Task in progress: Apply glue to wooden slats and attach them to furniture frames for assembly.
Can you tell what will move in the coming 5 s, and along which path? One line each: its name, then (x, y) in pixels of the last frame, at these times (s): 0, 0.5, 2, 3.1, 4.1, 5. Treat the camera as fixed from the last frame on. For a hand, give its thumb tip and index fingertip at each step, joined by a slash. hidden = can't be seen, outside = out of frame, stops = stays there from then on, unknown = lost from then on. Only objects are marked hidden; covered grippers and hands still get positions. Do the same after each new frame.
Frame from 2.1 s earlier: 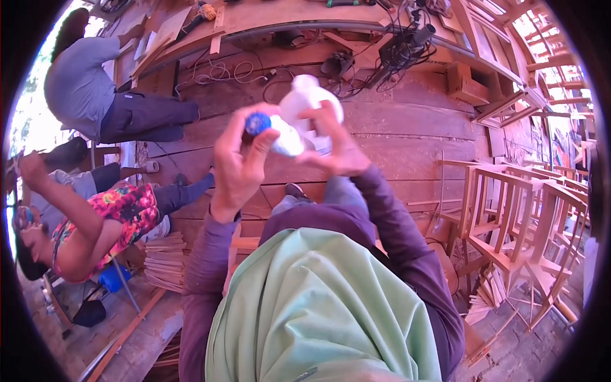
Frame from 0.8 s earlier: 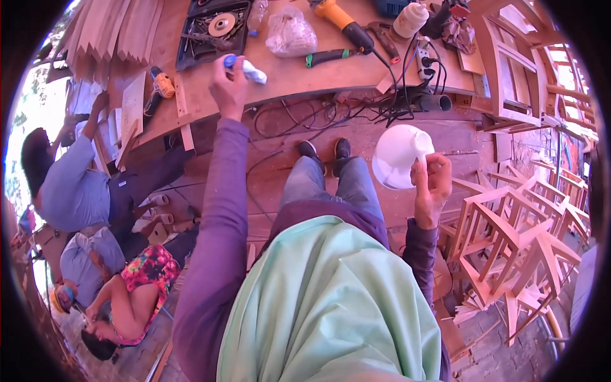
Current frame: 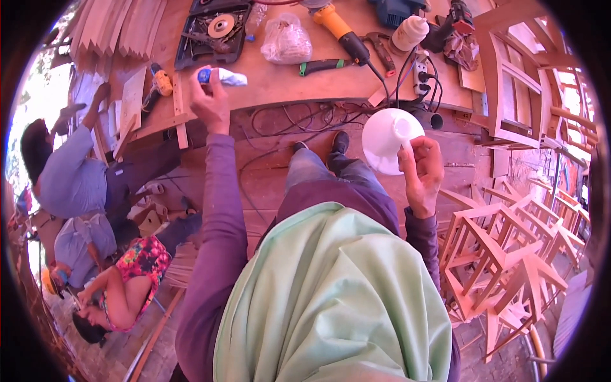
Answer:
small plastic glue bottle with blue cap: (223, 76) (231, 77) (235, 78) (227, 72) (186, 101) (204, 100)
large white plastic jug: (381, 151) (387, 136) (388, 140) (403, 135) (433, 107) outside
left hand: (216, 68)/(209, 68) (222, 70)/(215, 73) (225, 71)/(216, 72) (204, 61)/(198, 67) (159, 97)/(151, 100) (189, 96)/(182, 97)

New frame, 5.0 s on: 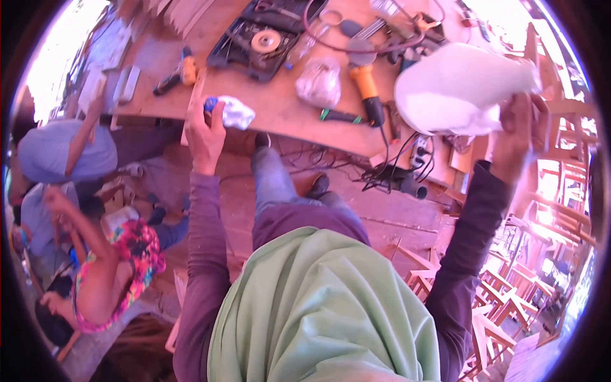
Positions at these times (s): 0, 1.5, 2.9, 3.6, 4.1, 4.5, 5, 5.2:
small plastic glue bottle with blue cap: (231, 112) (250, 95) (253, 254) (259, 303) (233, 329) (224, 334) (233, 366) (230, 363)
large white plastic jug: (458, 90) outside outside outside outside hidden hidden hidden
left hand: (219, 102)/(210, 99) (246, 103)/(242, 91) (243, 266)/(231, 265) (257, 316)/(251, 319) (241, 332)/(225, 334) (231, 327)/(223, 326) (227, 364)/(228, 360) (225, 362)/(225, 359)
right hand: (520, 95)/(523, 88) outside (262, 258)/(252, 247) (272, 300)/(262, 295) (233, 328)/(226, 323) (230, 342)/(221, 344) (188, 307)/(188, 307) (178, 320)/(177, 319)

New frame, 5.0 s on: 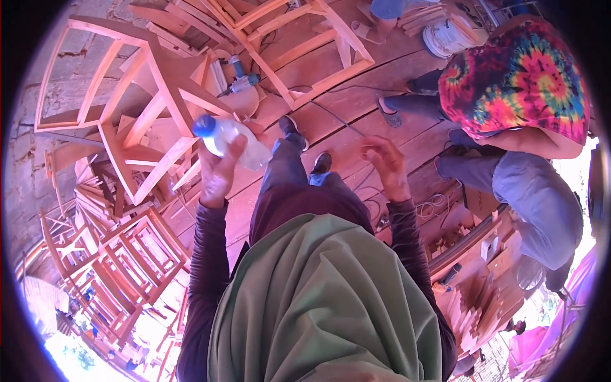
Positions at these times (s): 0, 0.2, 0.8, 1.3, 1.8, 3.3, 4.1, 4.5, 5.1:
small plastic glue bottle with blue cap: (231, 140) (229, 101) (230, 59) (237, 71) (236, 93) (274, 102) (250, 79) (296, 66) (318, 46)
left hand: (244, 136)/(245, 128) (239, 94)/(241, 89) (242, 63)/(240, 57) (250, 73)/(242, 64) (250, 89)/(243, 85) (282, 103)/(275, 95) (257, 77)/(252, 73) (296, 60)/(292, 63) (325, 44)/(320, 43)
right hand: (367, 153)/(365, 140) (376, 126)/(375, 120) (340, 61)/(329, 56) (472, 81)/(416, 60) (366, 103)/(357, 98) (366, 109)/(364, 112) (379, 78)/(380, 79) (396, 76)/(398, 76) (366, 43)/(368, 45)

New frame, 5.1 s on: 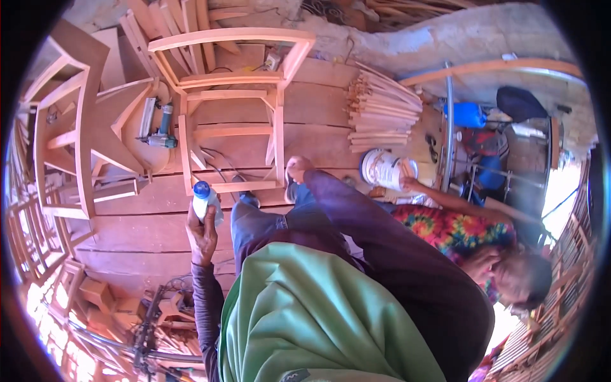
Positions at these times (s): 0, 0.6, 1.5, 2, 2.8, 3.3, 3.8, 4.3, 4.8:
small plastic glue bottle with blue cap: (205, 202) (261, 212) (266, 194) (251, 190) (252, 226) (256, 247) (263, 237) (257, 233) (264, 239)
short wooden slat: (227, 95) (227, 95) (218, 97) (253, 144) (269, 174) (278, 173) (273, 173) (264, 167) (264, 180)
left hand: (211, 204)/(211, 195) (263, 210)/(253, 204) (270, 191)/(264, 190) (268, 201)/(249, 205) (255, 215)/(225, 215) (252, 237)/(220, 232) (269, 224)/(240, 224) (277, 235)/(245, 236) (276, 242)/(253, 244)
right hand: (287, 165)/(288, 168) (281, 121)/(279, 122) (231, 95)/(228, 86) (263, 149)/(244, 160) (271, 177)/(250, 183) (258, 167)/(247, 172) (278, 178)/(256, 187) (280, 181)/(257, 184) (280, 186)/(258, 194)

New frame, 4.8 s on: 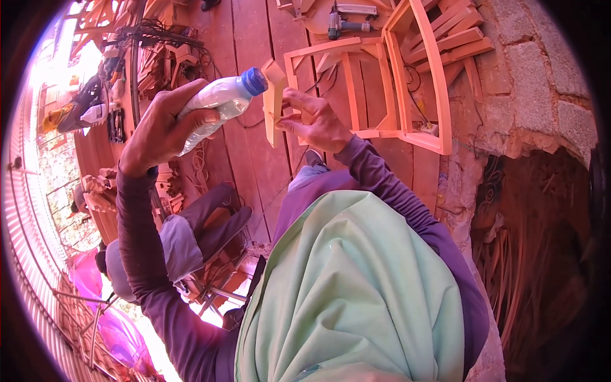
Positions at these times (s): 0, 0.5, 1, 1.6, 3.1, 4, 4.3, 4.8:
small plastic glue bottle with blue cap: (220, 105) (249, 120) (268, 147) (246, 171) (199, 148) (140, 73) (133, 66) (136, 63)
short wooden slat: (273, 100) (335, 85) (303, 91) (283, 119) (202, 148) (144, 65) (135, 62) (133, 61)
left hand: (216, 114)/(216, 98) (255, 138)/(252, 113) (270, 156)/(271, 137) (255, 174)/(250, 165) (208, 158)/(193, 156) (134, 71)/(131, 76) (128, 65)/(127, 70) (126, 74)/(126, 75)
right hand: (280, 124)/(269, 104) (307, 112)/(291, 84) (279, 143)/(274, 132) (266, 140)/(265, 137) (205, 160)/(196, 146) (148, 80)/(145, 72) (139, 71)/(136, 67) (136, 68)/(134, 65)

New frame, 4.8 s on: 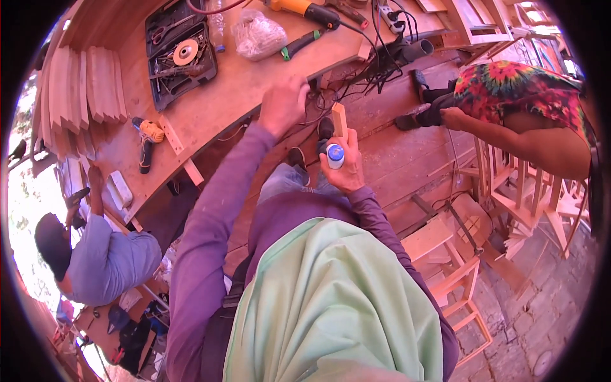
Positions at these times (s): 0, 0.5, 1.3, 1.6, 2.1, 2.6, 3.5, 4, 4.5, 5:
small plastic glue bottle with blue cap: (335, 156) (336, 100) (316, 86) (315, 85) (314, 85) (318, 79) stops
short wooden slat: (340, 129) (343, 87) (336, 81) (336, 79) (335, 80) (338, 76) stops
knife with green and black handle: (302, 44) (299, 61) (299, 81) (305, 76) (307, 77) (314, 74) (315, 56) (315, 74) (314, 71) (315, 69)
left hand: (306, 90)/(303, 84) (297, 73)/(292, 62) (294, 92)/(300, 79) (296, 88)/(305, 75) (296, 89)/(308, 76) (306, 87)/(312, 73) (304, 67)/(310, 56) (306, 85)/(315, 73) (310, 83)/(316, 69) (307, 78)/(311, 67)
right hand: (323, 156)/(330, 144) (328, 107)/(336, 96) (308, 89)/(322, 84) (308, 88)/(321, 81) (307, 88)/(320, 83) (307, 80)/(323, 78) (312, 85)/(323, 77) stops

